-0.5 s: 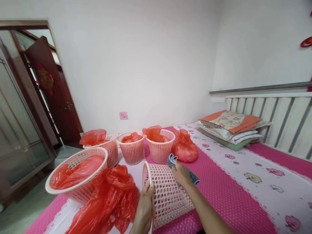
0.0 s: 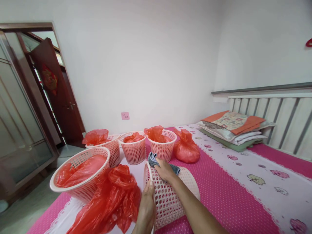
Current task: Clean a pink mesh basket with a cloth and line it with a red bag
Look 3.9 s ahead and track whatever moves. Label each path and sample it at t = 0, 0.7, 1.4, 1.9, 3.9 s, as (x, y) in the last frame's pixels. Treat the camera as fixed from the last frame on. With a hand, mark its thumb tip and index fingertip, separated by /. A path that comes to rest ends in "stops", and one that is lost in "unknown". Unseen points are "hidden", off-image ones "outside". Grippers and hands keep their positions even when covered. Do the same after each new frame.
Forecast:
pink mesh basket: (169, 195) (177, 193) (177, 186) (170, 194) (166, 191)
gray-blue cloth: (161, 164) (164, 172) (166, 183) (182, 173) (184, 172)
left hand: (154, 180)/(157, 175) (155, 180)/(157, 176) (156, 180)/(157, 180) (156, 180)/(159, 182) (151, 181)/(151, 177)
right hand: (157, 165)/(154, 165) (159, 181)/(153, 177) (161, 203)/(154, 189) (180, 179)/(175, 175) (173, 168)/(172, 167)

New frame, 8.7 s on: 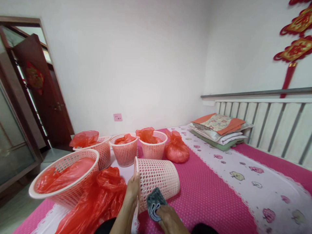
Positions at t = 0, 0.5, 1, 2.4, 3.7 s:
pink mesh basket: hidden hidden (155, 179) (153, 185) (161, 183)
gray-blue cloth: hidden (190, 212) (197, 190) (160, 172) (150, 178)

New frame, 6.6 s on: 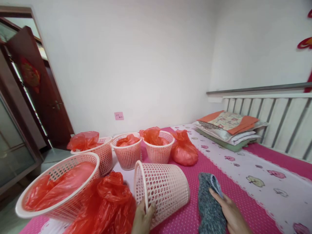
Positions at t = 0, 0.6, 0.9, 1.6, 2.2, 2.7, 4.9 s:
pink mesh basket: (162, 190) (163, 194) (162, 195) (162, 194) (161, 198) (163, 200) (162, 195)
gray-blue cloth: (210, 203) (203, 200) (200, 198) (175, 183) (159, 173) (156, 174) (215, 212)
left hand: (156, 200)/(157, 198) (150, 196)/(155, 197) (146, 196)/(147, 194) (144, 198)/(143, 194) (145, 195)/(144, 192) (143, 193)/(145, 191) (126, 190)/(131, 195)
right hand: (208, 188)/(205, 186) (202, 183)/(200, 181) (198, 177)/(196, 177) unknown

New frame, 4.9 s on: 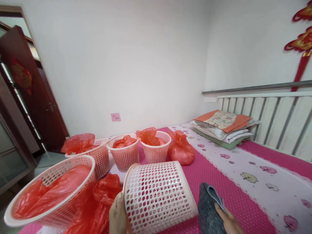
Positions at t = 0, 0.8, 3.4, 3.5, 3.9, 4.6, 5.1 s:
pink mesh basket: (158, 196) (151, 191) (147, 193) (147, 193) (150, 195) (150, 198) hidden
gray-blue cloth: (210, 209) (204, 197) hidden hidden (199, 194) (168, 184) (181, 186)
left hand: (122, 192)/(128, 197) (117, 173)/(121, 182) (118, 175)/(122, 182) (118, 175)/(122, 182) (119, 175)/(123, 182) (122, 174)/(125, 181) unknown
right hand: (212, 201)/(209, 199) (208, 186)/(205, 184) unknown

